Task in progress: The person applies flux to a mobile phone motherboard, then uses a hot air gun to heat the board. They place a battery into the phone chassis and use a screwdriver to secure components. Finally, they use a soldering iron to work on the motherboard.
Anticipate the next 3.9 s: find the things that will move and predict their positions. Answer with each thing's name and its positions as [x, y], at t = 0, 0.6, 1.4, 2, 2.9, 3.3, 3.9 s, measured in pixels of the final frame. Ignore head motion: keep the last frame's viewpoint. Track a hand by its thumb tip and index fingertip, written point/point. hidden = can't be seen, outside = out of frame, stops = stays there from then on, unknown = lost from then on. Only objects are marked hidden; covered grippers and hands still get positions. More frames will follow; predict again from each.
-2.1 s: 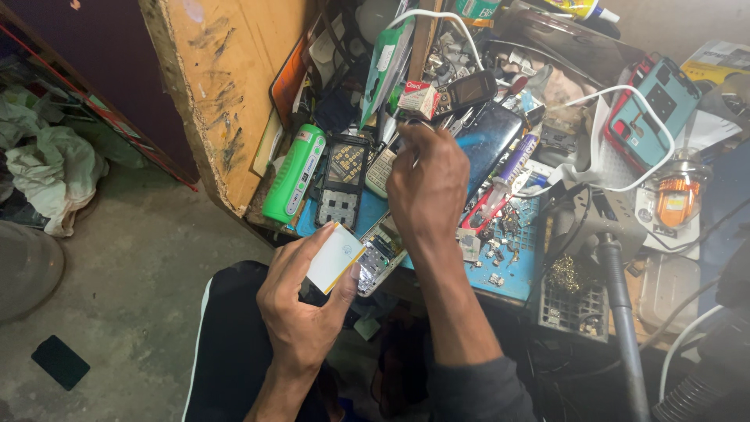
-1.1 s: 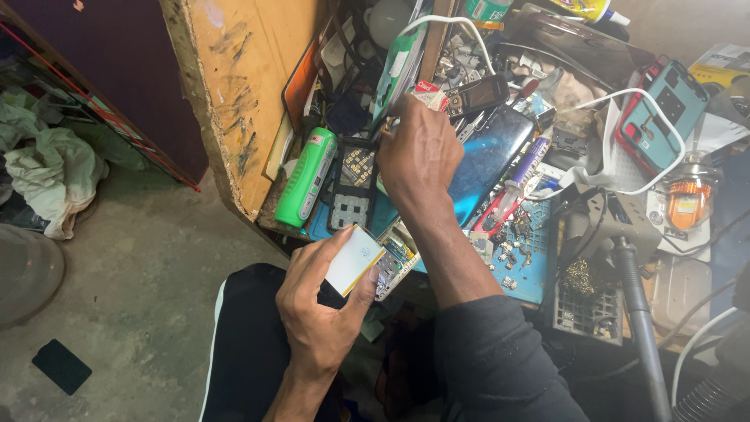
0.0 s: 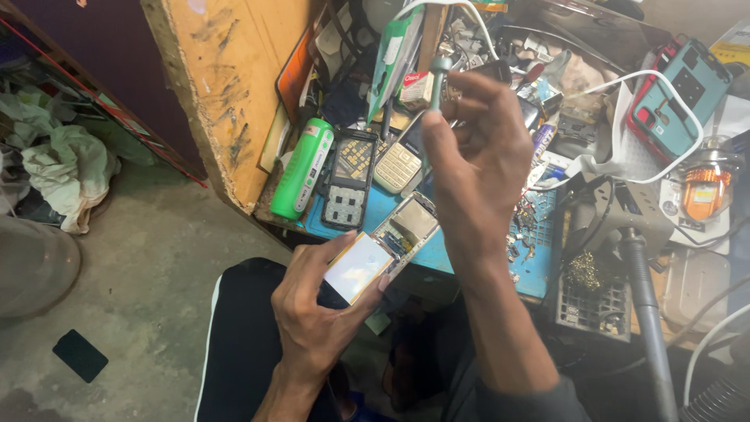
opened keypad phone with white display panel: [382, 249] [400, 239] [399, 234] [398, 235] [393, 241] [401, 234] [400, 238]
grey precision screwdriver: [437, 94] [442, 238] [471, 262] [476, 258] [481, 257] [478, 249] [463, 262]
left hand: [384, 278]/[350, 235] [413, 286]/[381, 232] [400, 267]/[354, 217] [400, 253]/[350, 212] [384, 255]/[331, 221] [404, 260]/[361, 223] [412, 264]/[371, 229]
right hand: [430, 119]/[451, 79] [410, 247]/[407, 249] [494, 232]/[445, 251] [505, 252]/[461, 248] [488, 255]/[467, 247] [457, 247]/[467, 237] [435, 260]/[447, 245]

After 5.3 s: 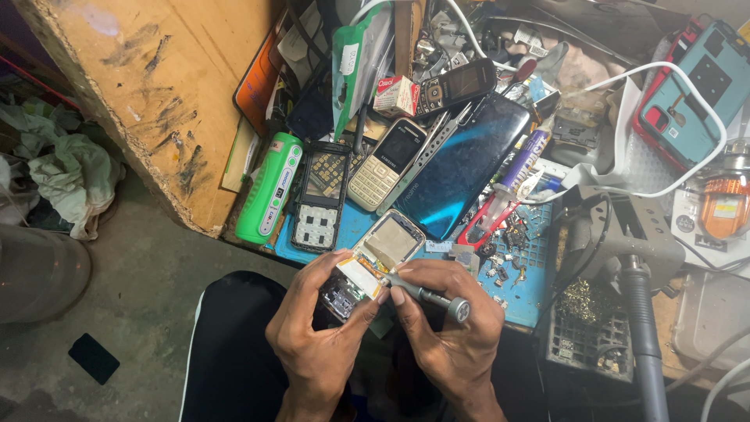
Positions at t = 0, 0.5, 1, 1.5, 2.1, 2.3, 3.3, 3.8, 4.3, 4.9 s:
right hand: [393, 290]/[407, 274] [390, 288]/[404, 275] [384, 292]/[399, 272] [388, 292]/[400, 274] [399, 298]/[411, 283] [401, 299]/[424, 278] [394, 291]/[413, 278] [390, 295]/[404, 278] stops

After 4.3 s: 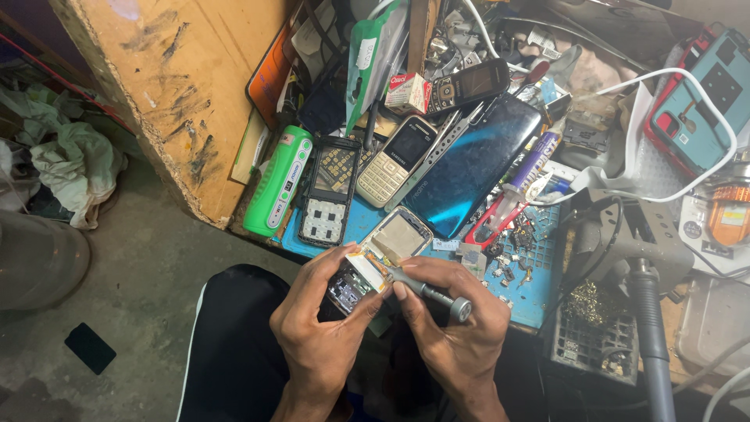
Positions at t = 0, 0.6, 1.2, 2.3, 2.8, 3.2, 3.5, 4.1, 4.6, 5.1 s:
left hand: [385, 289]/[347, 247] [384, 292]/[347, 250] [384, 292]/[347, 248] [368, 299]/[334, 257] [376, 304]/[359, 265] [377, 293]/[358, 260] [373, 287]/[357, 258] [378, 288]/[363, 257] [380, 287]/[367, 257] [384, 287]/[370, 259]

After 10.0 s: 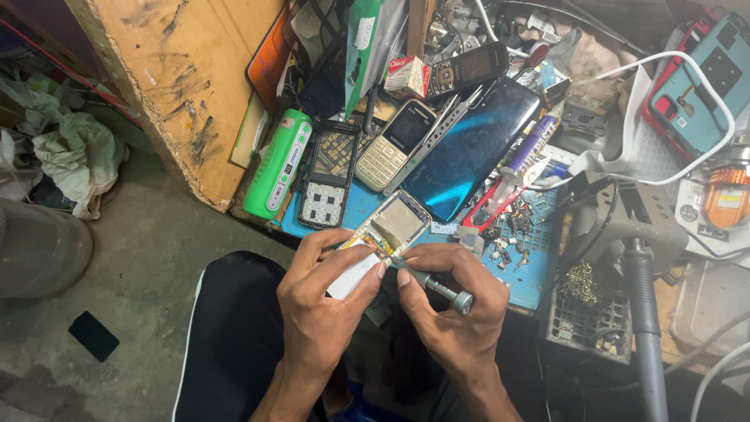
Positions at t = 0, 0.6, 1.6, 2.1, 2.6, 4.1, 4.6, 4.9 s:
right hand: [402, 272]/[414, 262] [402, 274]/[414, 263] [410, 282]/[422, 276] stops

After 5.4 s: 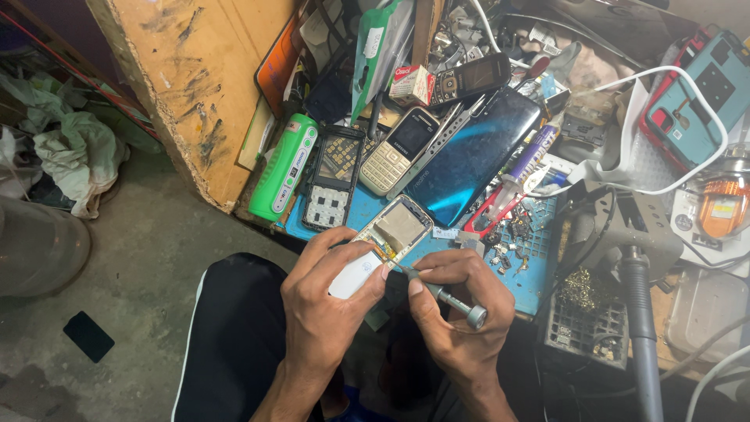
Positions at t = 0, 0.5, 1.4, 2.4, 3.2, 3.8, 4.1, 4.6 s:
grey precision screwdriver: [438, 293] [435, 291] hidden [420, 222] stops
soldering iron: [641, 311] [641, 311] [641, 311] [641, 311] [642, 329] [572, 269] [526, 134] [499, 122]
right hand: [414, 282]/[425, 277] [412, 282]/[423, 278] [467, 227]/[504, 171] [534, 379]/[555, 325] [617, 378]/[650, 333] [599, 317]/[636, 295] [528, 147]/[541, 137] [493, 120]/[501, 126]

